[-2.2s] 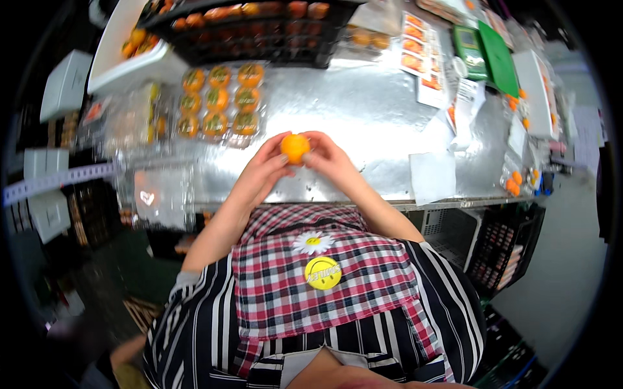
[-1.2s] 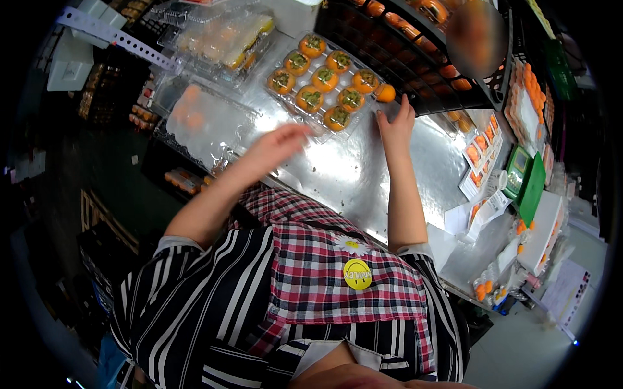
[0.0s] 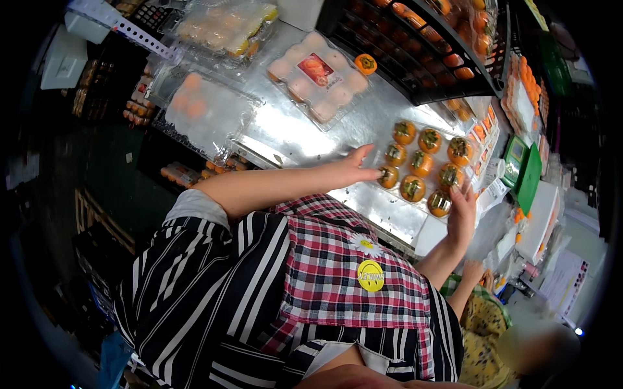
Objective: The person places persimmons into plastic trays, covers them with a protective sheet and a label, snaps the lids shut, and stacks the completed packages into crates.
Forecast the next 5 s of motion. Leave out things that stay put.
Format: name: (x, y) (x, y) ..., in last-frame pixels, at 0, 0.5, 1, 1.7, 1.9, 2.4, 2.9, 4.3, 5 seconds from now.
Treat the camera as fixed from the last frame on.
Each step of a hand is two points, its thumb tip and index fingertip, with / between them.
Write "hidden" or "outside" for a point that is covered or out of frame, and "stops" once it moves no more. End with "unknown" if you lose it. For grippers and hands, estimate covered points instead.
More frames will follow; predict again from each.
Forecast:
clear labeled clamshell tray of persimmons: (422, 165) (394, 146) (388, 146) (389, 151) (382, 146) (383, 149) (397, 175) stops
round orange persimmon: (460, 151) (380, 115) (378, 112) (379, 120) (368, 119) (373, 130) (380, 145) (356, 138) (375, 153)
left hand: (379, 173)/(371, 148) (360, 133)/(367, 135) (357, 143)/(340, 124) (354, 168)/(357, 166) (354, 173)/(357, 170) (378, 164)/(380, 161) (375, 98)/(384, 77) (355, 146)/(358, 124) (363, 139)/(373, 151)
right hand: (455, 188)/(459, 167) (354, 166)/(369, 141) (402, 201)/(397, 199) (372, 181)/(368, 177) (366, 176)/(360, 172) (366, 171)/(364, 167) (376, 205)/(370, 202) (389, 209)/(386, 214) (405, 194)/(409, 183)

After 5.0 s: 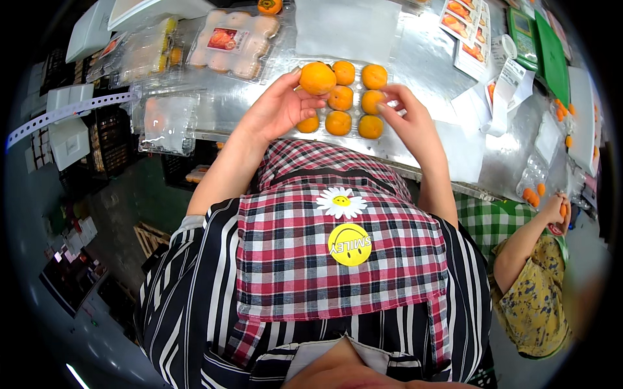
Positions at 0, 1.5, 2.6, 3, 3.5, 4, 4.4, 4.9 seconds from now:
clear labeled clamshell tray of persimmons: (340, 98) (340, 98) (340, 98) (340, 98) (340, 98) (340, 98) (351, 90) (350, 88)
round orange persimmon: (317, 79) (308, 62) (307, 56) (320, 62) (325, 63) (322, 59) stops
left hand: (294, 71)/(320, 75) (302, 75)/(303, 51) (304, 74)/(295, 49) (309, 75)/(314, 51) (310, 73)/(317, 52) (294, 71)/(295, 54) (290, 58)/(291, 48) (275, 59)/(290, 59)
right hand: (380, 109)/(384, 93) (384, 85)/(379, 72) (370, 81)/(382, 51) (410, 89)/(415, 74) (387, 86)/(387, 66) (391, 72)/(397, 54) (399, 27)/(407, 22) (405, 45)/(414, 41)

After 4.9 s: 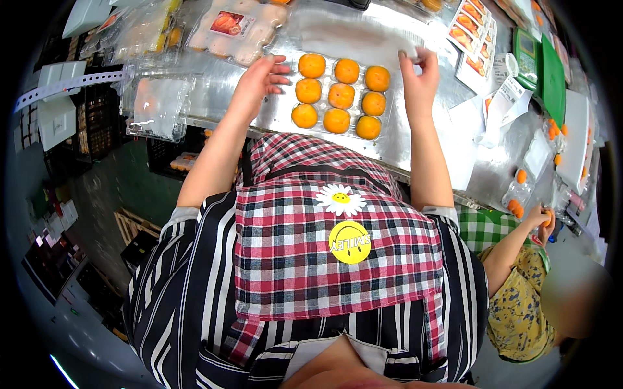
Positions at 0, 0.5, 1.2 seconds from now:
clear labeled clamshell tray of persimmons: (342, 94) (342, 91) (352, 84)
left hand: (271, 58)/(285, 59) (291, 99)/(285, 76) (298, 104)/(292, 100)
right hand: (401, 57)/(411, 54) (399, 131)/(390, 115) (393, 121)/(401, 113)

